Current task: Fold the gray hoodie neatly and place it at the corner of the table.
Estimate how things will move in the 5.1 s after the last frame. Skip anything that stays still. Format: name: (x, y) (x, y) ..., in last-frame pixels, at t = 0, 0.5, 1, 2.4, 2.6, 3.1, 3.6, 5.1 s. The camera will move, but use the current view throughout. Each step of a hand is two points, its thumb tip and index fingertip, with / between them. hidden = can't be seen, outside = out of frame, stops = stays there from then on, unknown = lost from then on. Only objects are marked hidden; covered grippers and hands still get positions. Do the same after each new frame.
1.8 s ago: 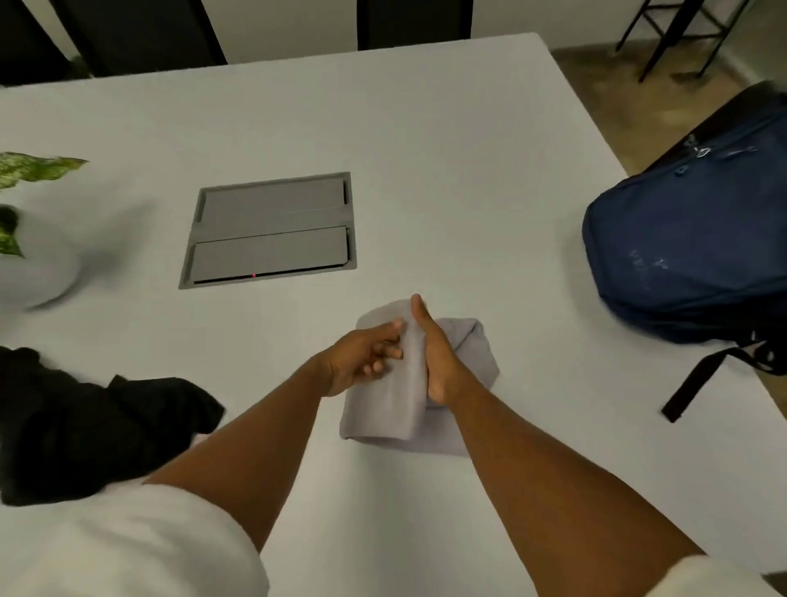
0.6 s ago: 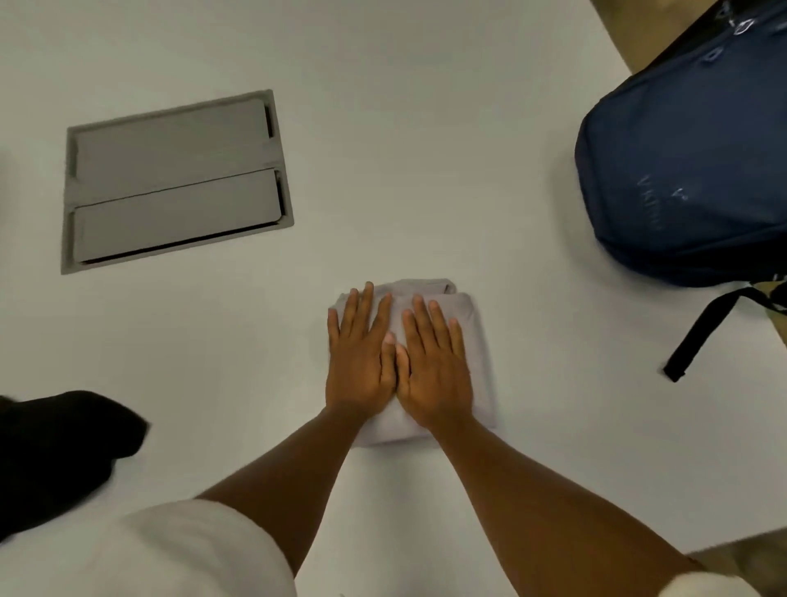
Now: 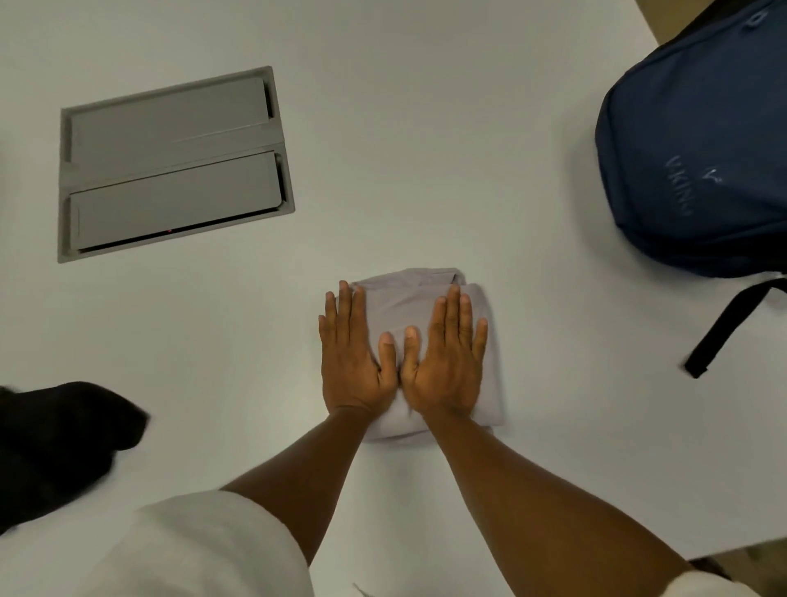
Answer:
gray sweatshirt: (418, 354) (414, 364) (396, 395) outside outside outside (725, 467) outside
left hand: (385, 330)/(356, 290) (395, 394)/(380, 349) (376, 361)/(340, 333) (674, 412)/(701, 372) outside (611, 447)/(636, 420) (644, 442)/(645, 397) (719, 415)/(663, 351)
right hand: (413, 331)/(451, 297) (403, 353)/(446, 316) (386, 374)/(447, 351) (732, 487)/(769, 423) outside (680, 481)/(648, 463) (656, 450)/(720, 457) (746, 432)/outside

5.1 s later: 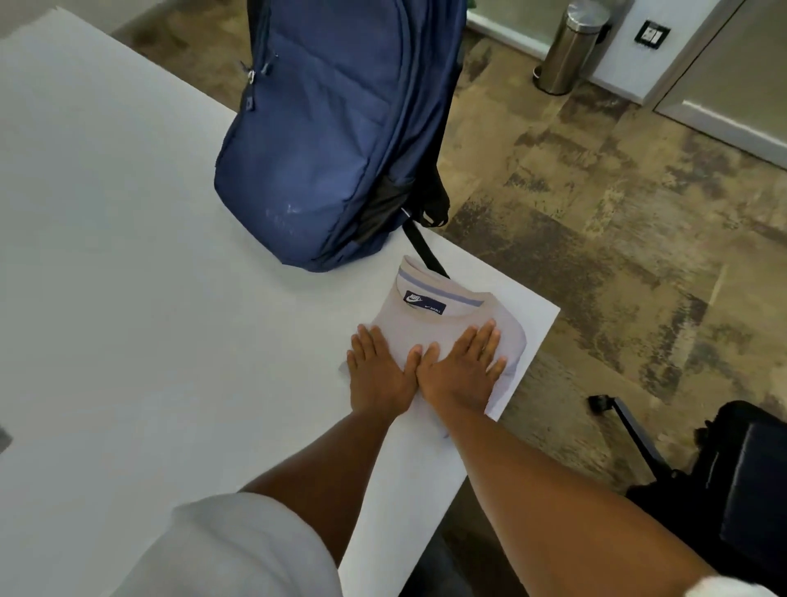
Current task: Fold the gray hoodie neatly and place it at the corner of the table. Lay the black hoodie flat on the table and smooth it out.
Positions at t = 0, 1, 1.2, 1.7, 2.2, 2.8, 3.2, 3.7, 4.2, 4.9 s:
gray sweatshirt: (433, 338) (363, 443) (363, 443) hidden hidden hidden hidden hidden hidden hidden
left hand: (414, 346)/(368, 325) outside outside outside outside outside outside unknown
right hand: (435, 343)/(479, 324) outside outside outside outside outside outside unknown

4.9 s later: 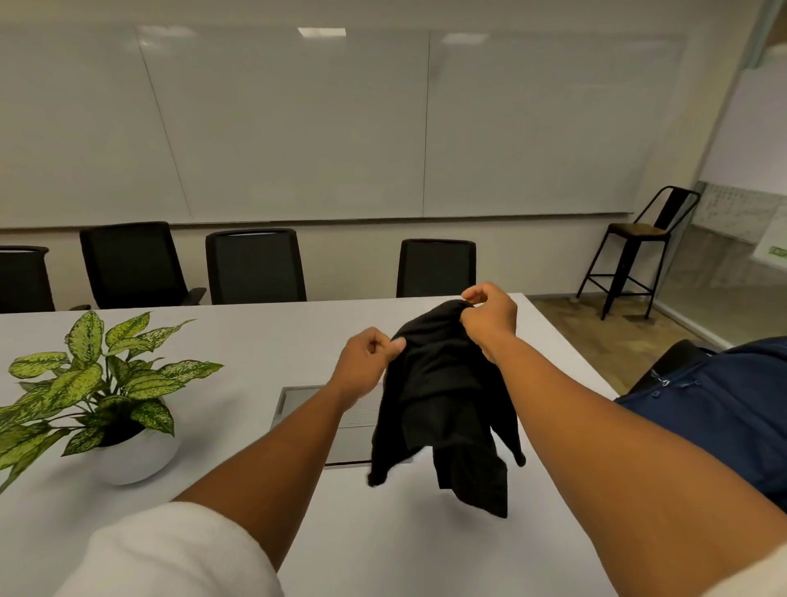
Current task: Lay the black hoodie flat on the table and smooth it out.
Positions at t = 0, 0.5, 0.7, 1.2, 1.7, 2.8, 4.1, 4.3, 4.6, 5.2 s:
black sweatshirt: (445, 400) (402, 433) (410, 427) (404, 425) (432, 440) (446, 409) (439, 387) (438, 389) (452, 389) (456, 383)
left hand: (403, 339)/(391, 354) (408, 298)/(410, 309) (427, 345)/(402, 328) (392, 285)/(402, 301) (448, 326)/(419, 303) (424, 301)/(418, 251) (401, 342)/(370, 308) (421, 355)/(429, 350) (412, 323)/(410, 329) (397, 310)/(390, 297)
right hand: (469, 317)/(465, 296) (419, 326)/(417, 316) (438, 288)/(437, 284) (394, 316)/(412, 333) (428, 261)/(425, 264) (413, 251)/(413, 263) (449, 225)/(439, 221) (460, 200)/(457, 195) (539, 238)/(525, 217) (514, 239)/(514, 259)

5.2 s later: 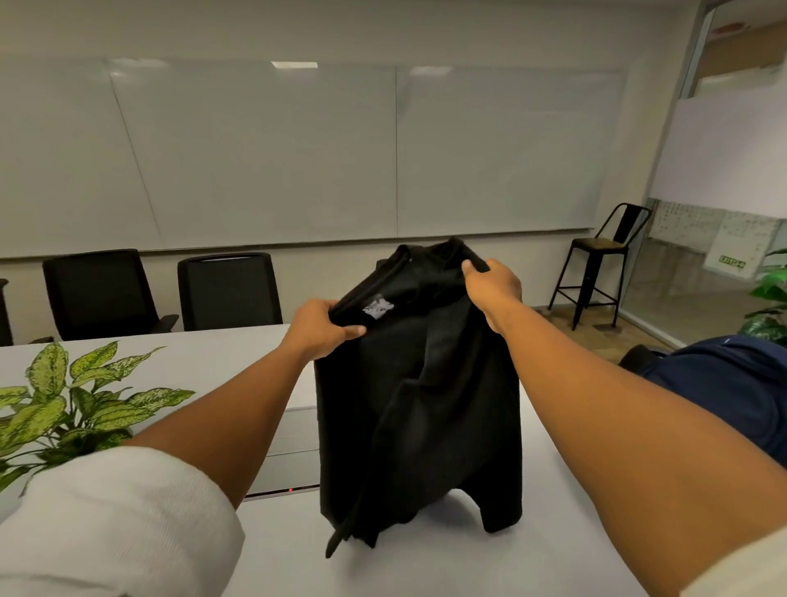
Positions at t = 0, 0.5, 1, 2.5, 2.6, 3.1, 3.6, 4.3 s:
black sweatshirt: (421, 394) (429, 405) (427, 422) (457, 418) (452, 454) (377, 527) (377, 536) (395, 538)
left hand: (362, 328)/(356, 315) (356, 312)/(345, 331) (327, 327)/(318, 326) (394, 357)/(395, 355) (357, 413)/(367, 386) (262, 493)/(252, 467) (270, 589)/(254, 580) outside
right hand: (466, 258)/(467, 276) (462, 242)/(483, 265) (500, 297)/(506, 284) (458, 423)/(454, 418) (420, 480)/(412, 471) outside outside outside

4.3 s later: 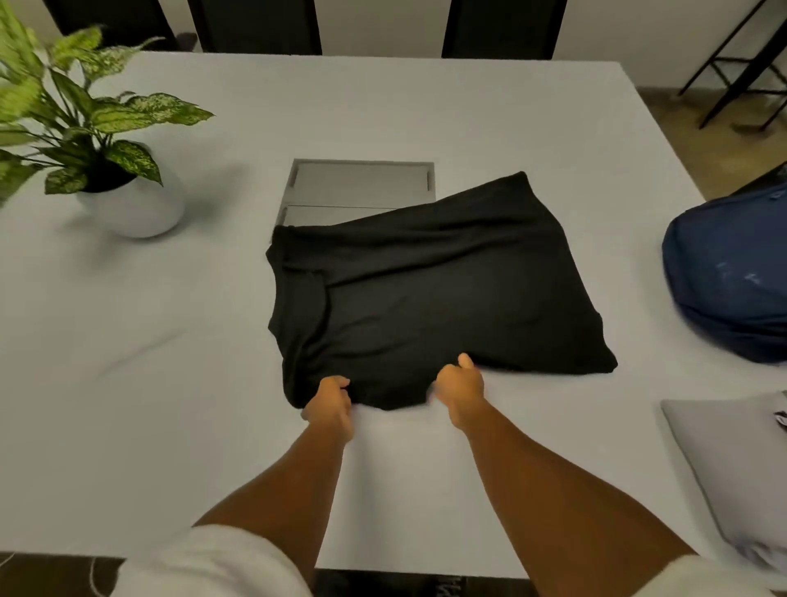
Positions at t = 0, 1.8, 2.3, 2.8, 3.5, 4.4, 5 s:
black sweatshirt: (437, 298) (432, 321) (428, 320) (436, 333) (437, 341) stops
left hand: (349, 384)/(339, 385) (295, 409)/(282, 427) (315, 408)/(298, 429) (311, 437)/(268, 456) (459, 484)/(462, 473) (369, 423)/(332, 416) (377, 439)/(288, 431)
right hand: (442, 377)/(451, 360) (481, 408)/(501, 398) (550, 382)/(547, 385) (554, 401)/(574, 423) (593, 433)/(595, 447) (516, 414)/(538, 396) (494, 414)/(525, 386)

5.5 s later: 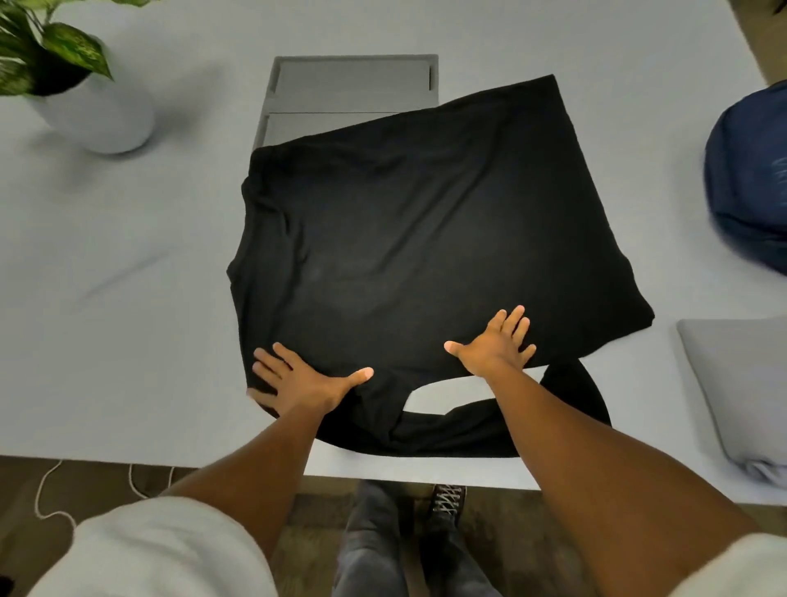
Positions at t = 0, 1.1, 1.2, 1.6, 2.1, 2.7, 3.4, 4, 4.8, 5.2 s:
black sweatshirt: (424, 252) (420, 253) (422, 252) (426, 250) (435, 239) (442, 243) (447, 253) (438, 244) (406, 231) (403, 213)
left hand: (369, 362)/(274, 345) (412, 340)/(401, 306) (411, 336)/(395, 303) (415, 329)/(396, 303) (529, 293)/(515, 267) (531, 306)/(510, 271) (464, 236)/(442, 212) (442, 202)/(434, 202) (358, 139)/(353, 135) (354, 98)/(357, 138)
right hand: (447, 342)/(505, 311) (476, 292)/(508, 274) (479, 290)/(513, 272) (535, 282)/(548, 265) (583, 281)/(587, 263) (593, 291)/(615, 276) (506, 209)/(517, 192) (491, 189)/(505, 181) (386, 134)/(383, 111) (404, 89)/(399, 91)

